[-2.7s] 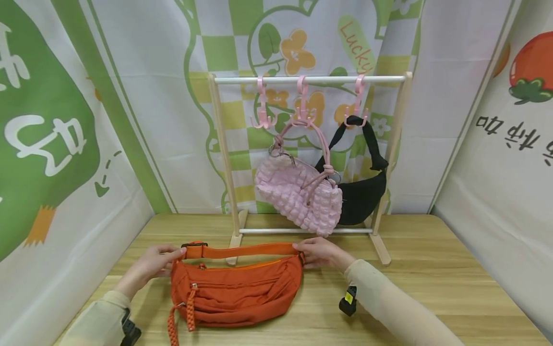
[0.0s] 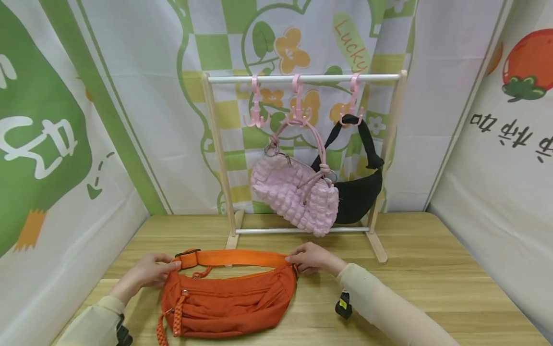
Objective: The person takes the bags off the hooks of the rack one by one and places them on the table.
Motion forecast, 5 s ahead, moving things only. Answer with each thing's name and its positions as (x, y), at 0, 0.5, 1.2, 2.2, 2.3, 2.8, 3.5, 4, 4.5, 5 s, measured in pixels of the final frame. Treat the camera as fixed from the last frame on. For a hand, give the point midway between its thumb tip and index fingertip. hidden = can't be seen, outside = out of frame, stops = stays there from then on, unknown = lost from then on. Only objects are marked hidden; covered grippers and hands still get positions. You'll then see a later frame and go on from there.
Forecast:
left hand: (173, 262) (173, 264) (173, 262) (173, 244) (175, 243) (188, 234) (205, 221) (213, 216) (222, 212) (230, 206)
right hand: (279, 258) (279, 257) (281, 256) (289, 241) (291, 240) (296, 232) (303, 221) (307, 216) (312, 210) (317, 205)

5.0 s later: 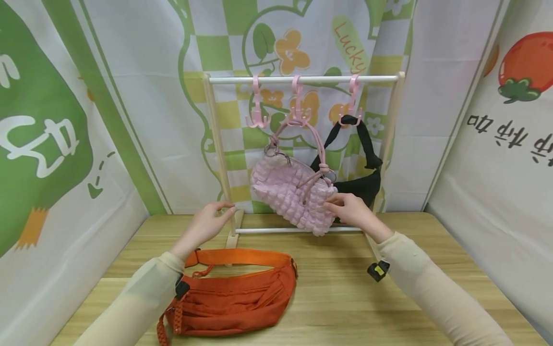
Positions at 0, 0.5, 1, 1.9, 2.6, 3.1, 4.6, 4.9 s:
left hand: (230, 205) (238, 199) (243, 190) (252, 178) (261, 167) (267, 159) (276, 132) (278, 123)
right hand: (316, 204) (320, 195) (325, 183) (327, 166) (326, 159) (323, 155) (317, 153) (316, 152)

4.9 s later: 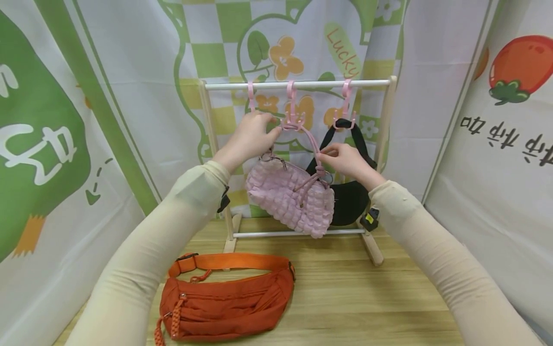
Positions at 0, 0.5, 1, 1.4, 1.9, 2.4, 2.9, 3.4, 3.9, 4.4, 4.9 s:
left hand: (273, 127) (271, 117) (275, 107) (276, 99) (281, 92) (288, 91) stops

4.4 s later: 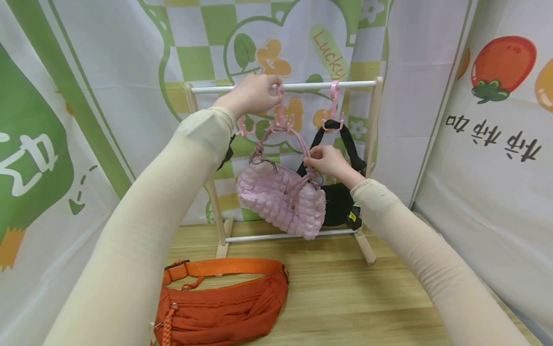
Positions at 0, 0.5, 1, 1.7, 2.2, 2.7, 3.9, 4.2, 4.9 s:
pink quilted handbag: (282, 198) (285, 199) (288, 200) (293, 202) (295, 201) (300, 198) (298, 193) (297, 190) (294, 185)
right hand: (297, 161) (297, 157) (299, 154) (299, 143) (298, 139) (300, 133) (299, 121) (298, 118) (298, 112)

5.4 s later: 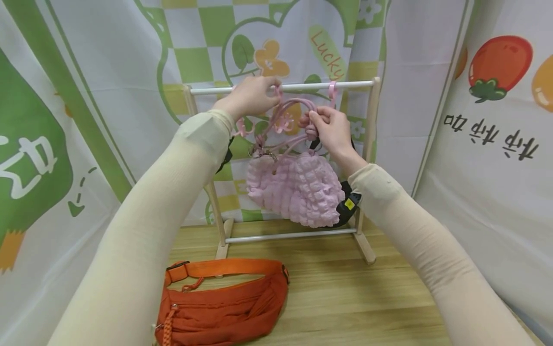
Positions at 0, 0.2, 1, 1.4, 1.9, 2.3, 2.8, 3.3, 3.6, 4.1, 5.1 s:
pink quilted handbag: (294, 188) (298, 192) (301, 202) (303, 206) (305, 211) (305, 217) (307, 219) (305, 221) (306, 222) stops
left hand: (274, 94) (274, 95) (274, 92) (275, 92) (274, 93) (273, 97) (271, 103) (268, 115) (267, 126) (267, 145) (271, 174)
right hand: (299, 114) (302, 117) (303, 125) (304, 129) (305, 134) (305, 140) (306, 144) (306, 146) (306, 146) (307, 147) (311, 149)

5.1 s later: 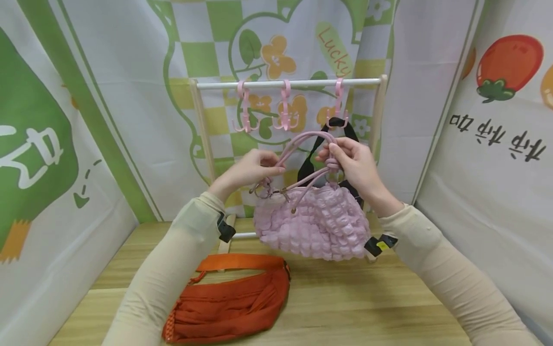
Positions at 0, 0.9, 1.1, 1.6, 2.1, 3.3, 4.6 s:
pink quilted handbag: (311, 222) (308, 220) (309, 218) (306, 217) (301, 217) (298, 219) (303, 223)
left hand: (276, 171) (274, 165) (274, 164) (272, 159) (268, 156) (259, 157) (257, 169)
right hand: (317, 146) (325, 149) (327, 149) (329, 151) (327, 157) (327, 172) (336, 175)

